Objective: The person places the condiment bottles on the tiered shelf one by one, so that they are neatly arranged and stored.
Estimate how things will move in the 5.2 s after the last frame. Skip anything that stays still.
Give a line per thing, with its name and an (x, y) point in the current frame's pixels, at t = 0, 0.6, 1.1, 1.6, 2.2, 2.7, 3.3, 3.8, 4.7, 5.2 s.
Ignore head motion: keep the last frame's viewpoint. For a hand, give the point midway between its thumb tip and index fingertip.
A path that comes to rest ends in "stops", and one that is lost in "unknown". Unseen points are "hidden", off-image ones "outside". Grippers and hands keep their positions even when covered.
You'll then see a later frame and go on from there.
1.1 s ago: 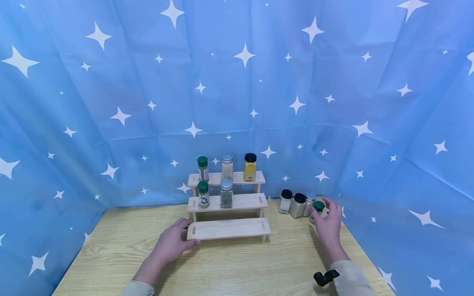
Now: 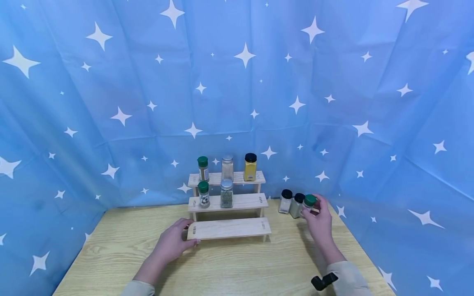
green-capped spice bottle: (308, 206) (280, 196) (259, 191) (251, 192) stops
right hand: (313, 201) (284, 191) (263, 186) (254, 187) (256, 188) (276, 193) (305, 196) (318, 197) (317, 199) (308, 205)

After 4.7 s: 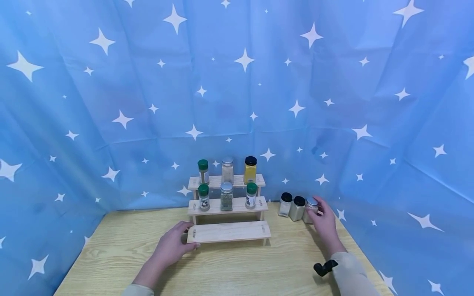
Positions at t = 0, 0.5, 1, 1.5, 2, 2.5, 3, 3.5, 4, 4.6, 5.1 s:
silver-capped glass spice jar: (310, 210) (303, 213) (282, 214) (252, 220) (223, 222) (208, 224) stops
right hand: (317, 201) (308, 208) (285, 208) (255, 212) (225, 215) (209, 217) (206, 218) (214, 219) (273, 209) (308, 201) (304, 202)

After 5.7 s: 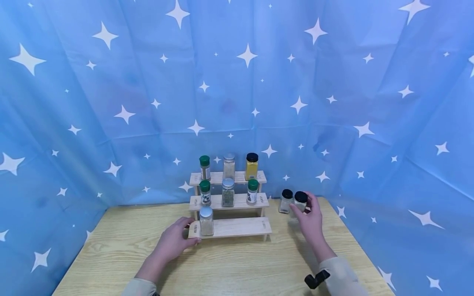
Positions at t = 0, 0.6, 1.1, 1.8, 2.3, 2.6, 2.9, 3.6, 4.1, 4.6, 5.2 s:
black-capped jar of beige spice: (298, 205) (269, 212) (245, 214) (230, 220) stops
black-capped jar of white seasoning: (285, 201) (285, 201) (285, 201) (285, 201) (285, 201) (285, 201) (285, 201) (286, 201) (284, 203) (283, 209) (262, 218)
right hand: (302, 198) (271, 205) (246, 209) (229, 215) (241, 215) (270, 206) (296, 196) (292, 196) (289, 198) (286, 203) (266, 212)

